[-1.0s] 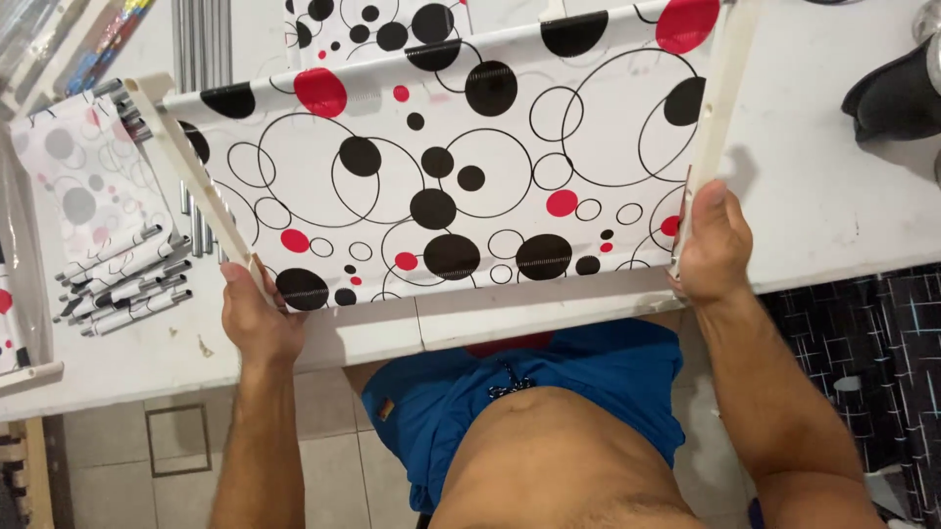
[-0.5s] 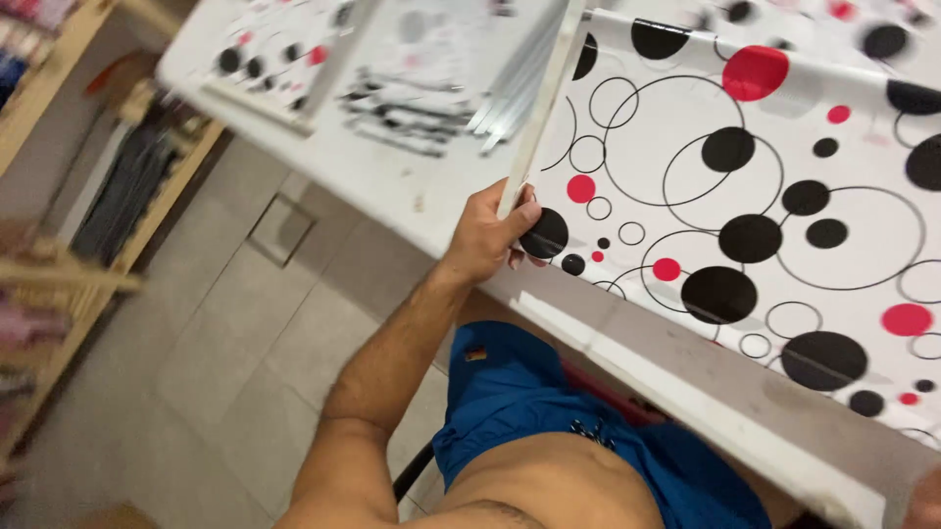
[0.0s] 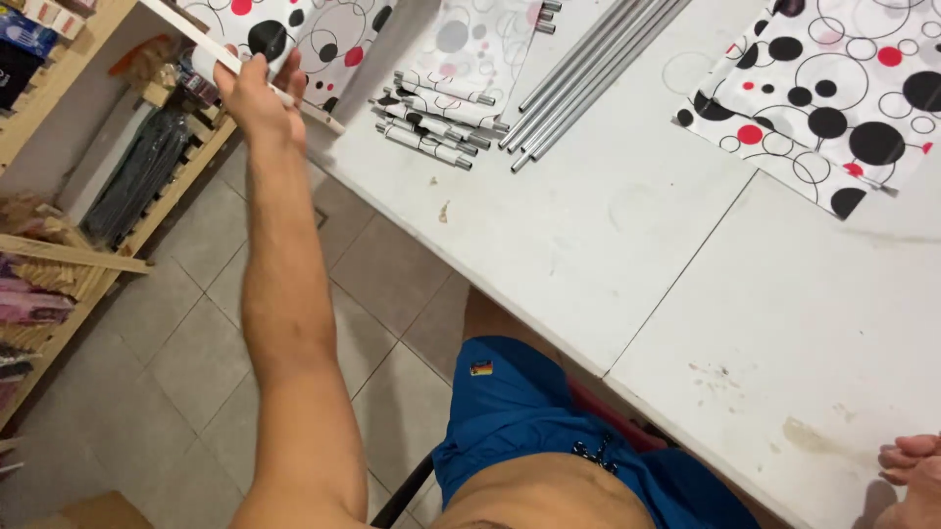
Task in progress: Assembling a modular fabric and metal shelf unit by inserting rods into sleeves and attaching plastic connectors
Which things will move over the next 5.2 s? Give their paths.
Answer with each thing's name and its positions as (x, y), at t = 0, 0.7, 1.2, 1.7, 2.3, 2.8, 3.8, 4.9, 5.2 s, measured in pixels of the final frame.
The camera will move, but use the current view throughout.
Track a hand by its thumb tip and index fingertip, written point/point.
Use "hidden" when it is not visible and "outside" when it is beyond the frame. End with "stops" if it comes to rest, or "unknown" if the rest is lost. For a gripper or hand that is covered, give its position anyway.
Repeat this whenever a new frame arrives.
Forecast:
assembled dotted fabric shelf with white ends: (262, 22) (364, 19) (364, 19) (364, 19) hidden hidden hidden hidden hidden
dotted fabric sheet: (850, 73) (850, 73) (863, 50) outside (704, 279) (720, 300) stops
left hand: (260, 66)/(219, 60) (699, 188)/(718, 158) (884, 156)/(878, 142) (795, 228)/(793, 224) (531, 297)/(540, 283) (754, 450)/(793, 422) (759, 446)/(786, 414) stops
right hand: (897, 440)/(913, 441) (816, 333)/(836, 349) (865, 313)/(884, 327) outside (733, 428)/(790, 375) outside outside outside outside

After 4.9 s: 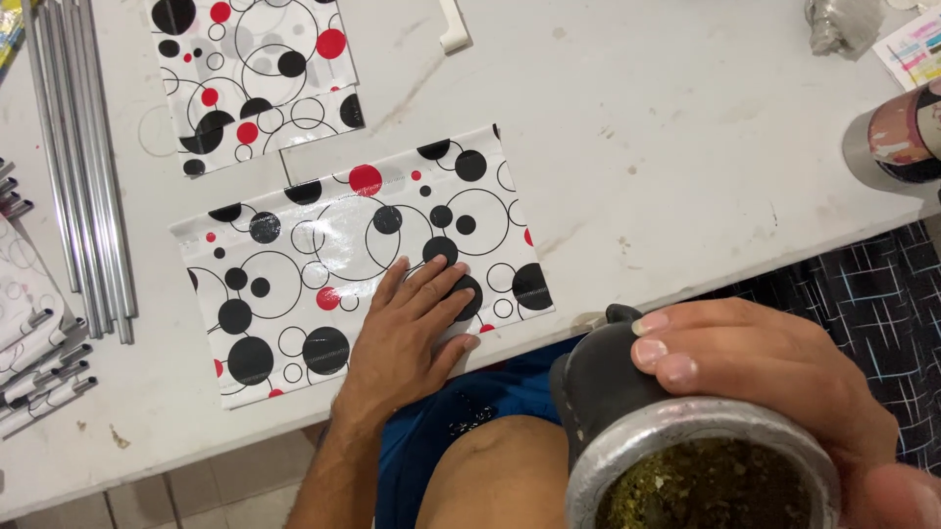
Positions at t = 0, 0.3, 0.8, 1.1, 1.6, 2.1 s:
black mate cup with metal straw: (684, 441) (703, 428) (844, 87) (834, 94) (830, 101) (830, 101)
patterned steel thermos with black handle: (898, 140) (898, 140) (898, 140) (898, 140) outside outside
right hand: (927, 470)/(670, 384) (704, 378)/(678, 324) (799, 106)/(898, 48) (794, 134)/outside outside outside

